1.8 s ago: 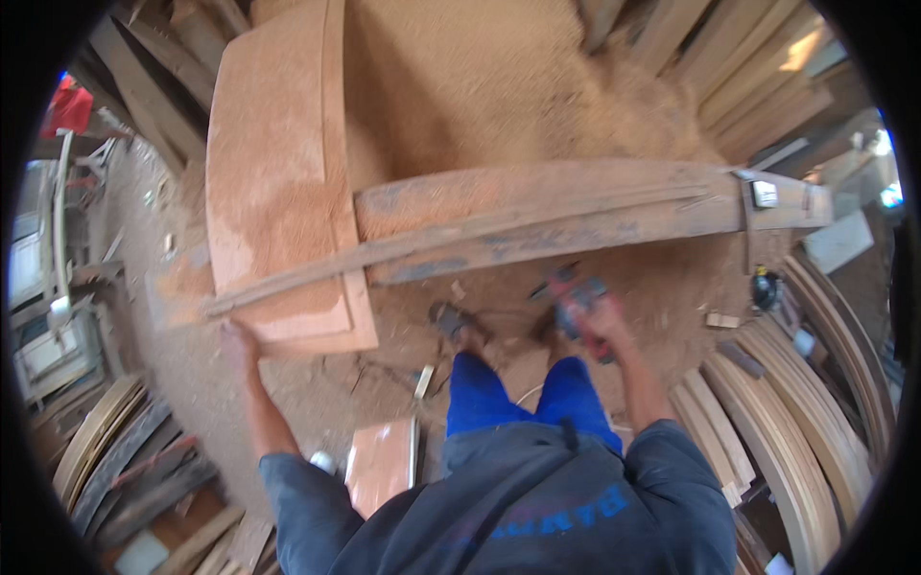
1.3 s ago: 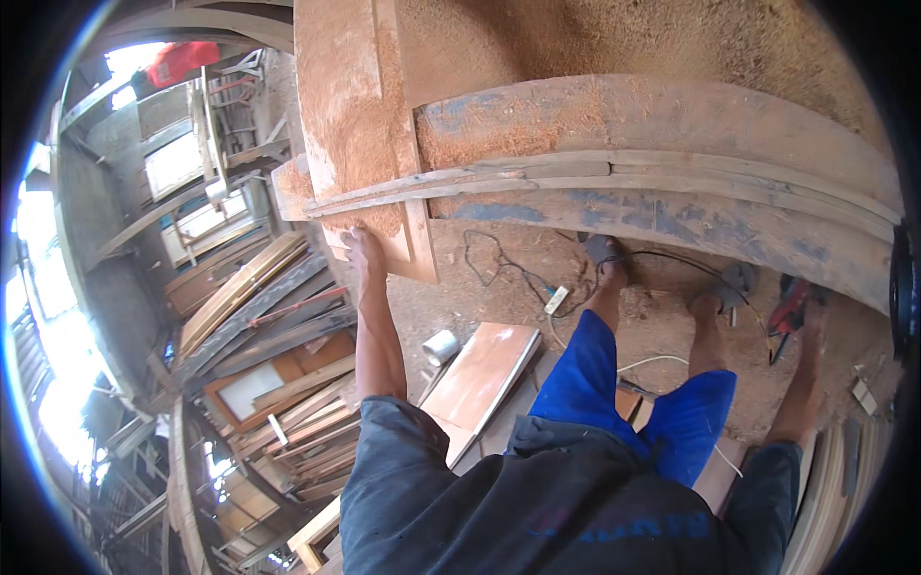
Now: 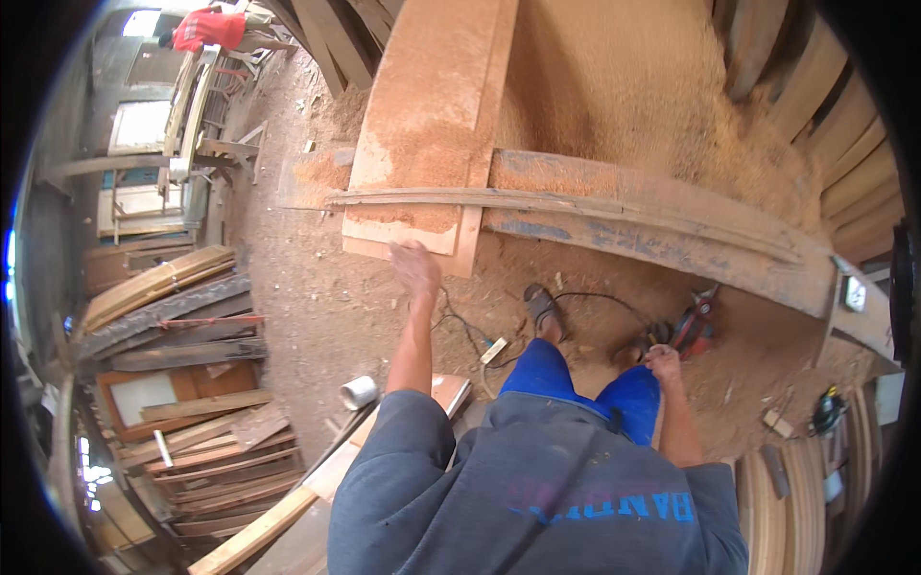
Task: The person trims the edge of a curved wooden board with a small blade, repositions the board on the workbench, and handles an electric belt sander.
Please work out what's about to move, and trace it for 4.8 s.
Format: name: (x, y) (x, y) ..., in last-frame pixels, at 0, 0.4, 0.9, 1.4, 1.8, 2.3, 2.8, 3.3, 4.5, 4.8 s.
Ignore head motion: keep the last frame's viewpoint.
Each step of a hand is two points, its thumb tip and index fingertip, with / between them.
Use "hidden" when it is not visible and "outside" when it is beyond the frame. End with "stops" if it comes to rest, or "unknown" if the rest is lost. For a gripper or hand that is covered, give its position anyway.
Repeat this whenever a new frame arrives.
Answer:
reddish wooden panel: (432, 122) (423, 133) (435, 125) (455, 118) (449, 116) (453, 116) (424, 120) (429, 125) (476, 156) (474, 158)
long thin wooden strip: (561, 206) (561, 206) (561, 206) (569, 210) (561, 221) (577, 179) (601, 191) (601, 191) (585, 204) (572, 204)
left hand: (420, 238)/(401, 241) (578, 311)/(570, 286) (381, 223)/(357, 219) (361, 213)/(364, 220) (357, 210)/(362, 218) (359, 213)/(363, 216) (345, 216)/(345, 221) (351, 221)/(351, 229) (476, 283)/(480, 291) (489, 278)/(491, 279)
right hand: (654, 349)/(650, 349) (652, 312)/(650, 310) (643, 248)/(660, 223) (607, 228)/(638, 189) (605, 240)/(635, 209) (644, 191)/(664, 166) (775, 269)/(781, 267) (805, 299)/(813, 298) (688, 229)/(704, 206) (648, 269)/(654, 275)

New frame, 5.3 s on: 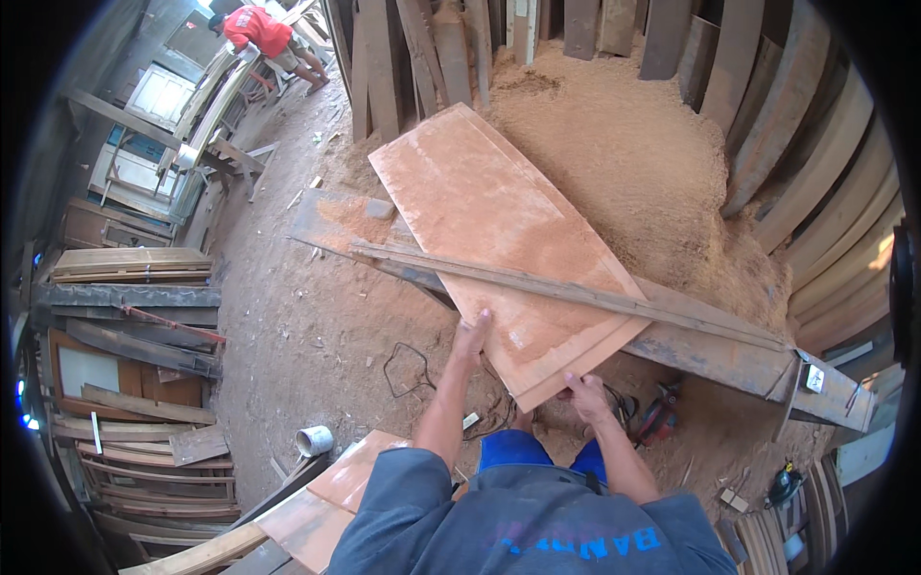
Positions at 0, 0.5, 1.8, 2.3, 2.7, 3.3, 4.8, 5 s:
reddish wooden panel: (504, 252) (556, 292) (539, 295) (562, 300) (557, 295) (545, 303) (540, 316) (537, 321)
long thin wooden strip: (573, 292) (573, 292) (573, 292) (573, 292) (576, 303) (573, 325) (572, 340) (571, 339)
left hand: (491, 312)/(490, 304) (558, 373)/(560, 366) (474, 326)/(476, 323) (462, 320)/(472, 319) (453, 318)/(462, 318) (431, 320)/(442, 323) (425, 321)/(437, 332) (424, 323)/(437, 332)
right hand: (568, 375)/(562, 376) (656, 431)/(650, 428) (685, 397)/(680, 398) (677, 396)/(670, 404) (701, 343)/(714, 340) (717, 328)/(721, 326) (718, 318)/(723, 310) (720, 315)/(724, 309)

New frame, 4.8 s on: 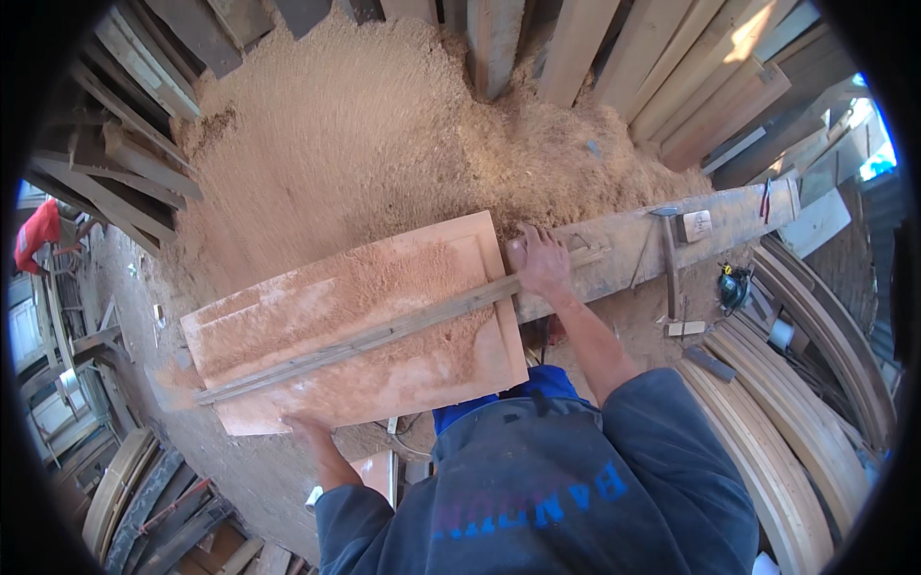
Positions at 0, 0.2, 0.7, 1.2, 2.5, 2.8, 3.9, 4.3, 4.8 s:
reddish wooden panel: (360, 328) (363, 330) (359, 313) (345, 294) (355, 301) (353, 307) (334, 319) (310, 327) (337, 334)
red electric planer: (545, 331) (545, 331) (545, 331) (545, 331) (545, 331) (545, 331) (545, 331) (543, 338) (539, 349)
long thin wooden strip: (403, 325) (402, 324) (367, 310) (377, 283) stops
left hand: (276, 416)/(296, 405) (280, 411)/(299, 401) (289, 398)/(311, 398) (296, 386)/(309, 383) (290, 374)/(259, 376) (329, 352)/(289, 356) (293, 369)/(258, 372) (281, 379)/(247, 379) (292, 384)/(257, 387)
right hand: (515, 243)/(522, 225) (517, 237)/(523, 223) (521, 256)/(535, 231) (474, 321)/(470, 302) (565, 386)/(567, 388) (533, 394)/(534, 395) (534, 359)/(540, 350) (521, 349)/(536, 335) (536, 339)/(548, 325)

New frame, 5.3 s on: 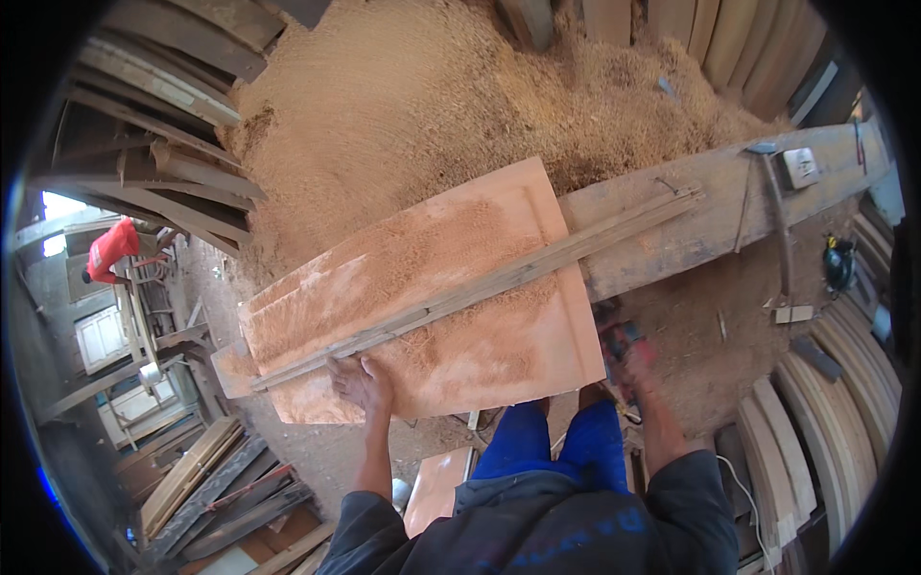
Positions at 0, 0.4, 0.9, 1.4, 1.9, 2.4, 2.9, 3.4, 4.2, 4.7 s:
reddish wooden panel: (424, 302) (418, 297) (387, 285) stops
red electric planer: (623, 352) (556, 406) (457, 441) (386, 473) (348, 432) (283, 431) (354, 427) (280, 430) (341, 431) (287, 433)
left hand: (368, 357)/(327, 360) (380, 349)/(336, 353) (345, 409)/(323, 410) (433, 472)/(434, 465) (383, 423)/(375, 426) (307, 424)/(306, 422) (396, 418)/(390, 428) (302, 427)/(302, 425) (376, 424)/(373, 427) (311, 429)/(315, 424)
right hand: (609, 357)/(615, 340) (543, 419)/(539, 391) (475, 461)/(470, 427) (390, 475)/(401, 456) (347, 442)/(364, 428) (275, 438)/(292, 431) (355, 443)/(375, 430) (284, 443)/(291, 426) (345, 446)/(360, 425) (283, 448)/(294, 431)

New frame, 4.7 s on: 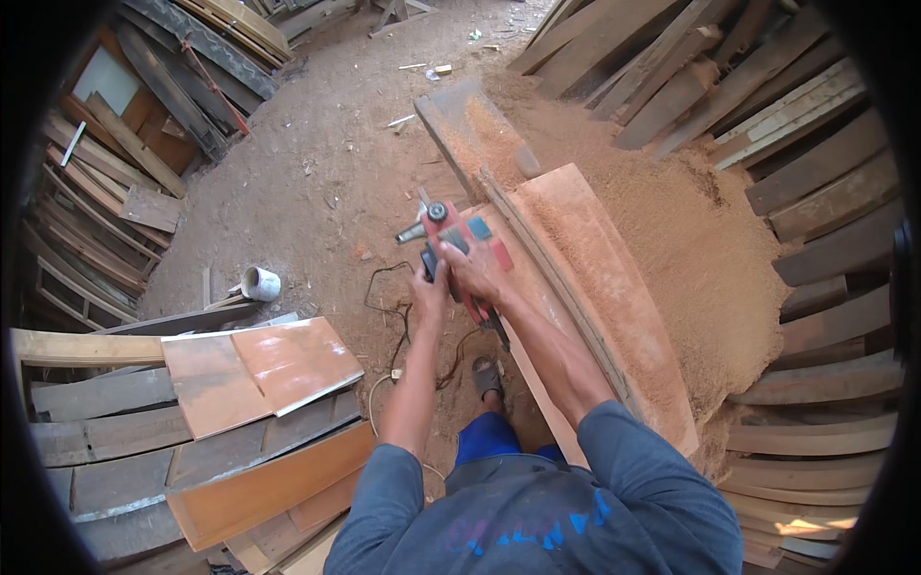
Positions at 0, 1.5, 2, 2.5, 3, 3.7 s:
red electric planer: (458, 250) (526, 383) (468, 265) (491, 309) (542, 420) (451, 243)
left hand: (442, 263)/(440, 261) (517, 404)/(498, 388) (454, 279)/(453, 276) (477, 324)/(476, 315) (538, 444)/(514, 424) (437, 249)/(437, 250)
right hand: (443, 250)/(451, 252) (526, 407)/(529, 400) (454, 271)/(466, 273) (483, 321)/(492, 311) (548, 454)/(549, 438) (438, 235)/(450, 240)

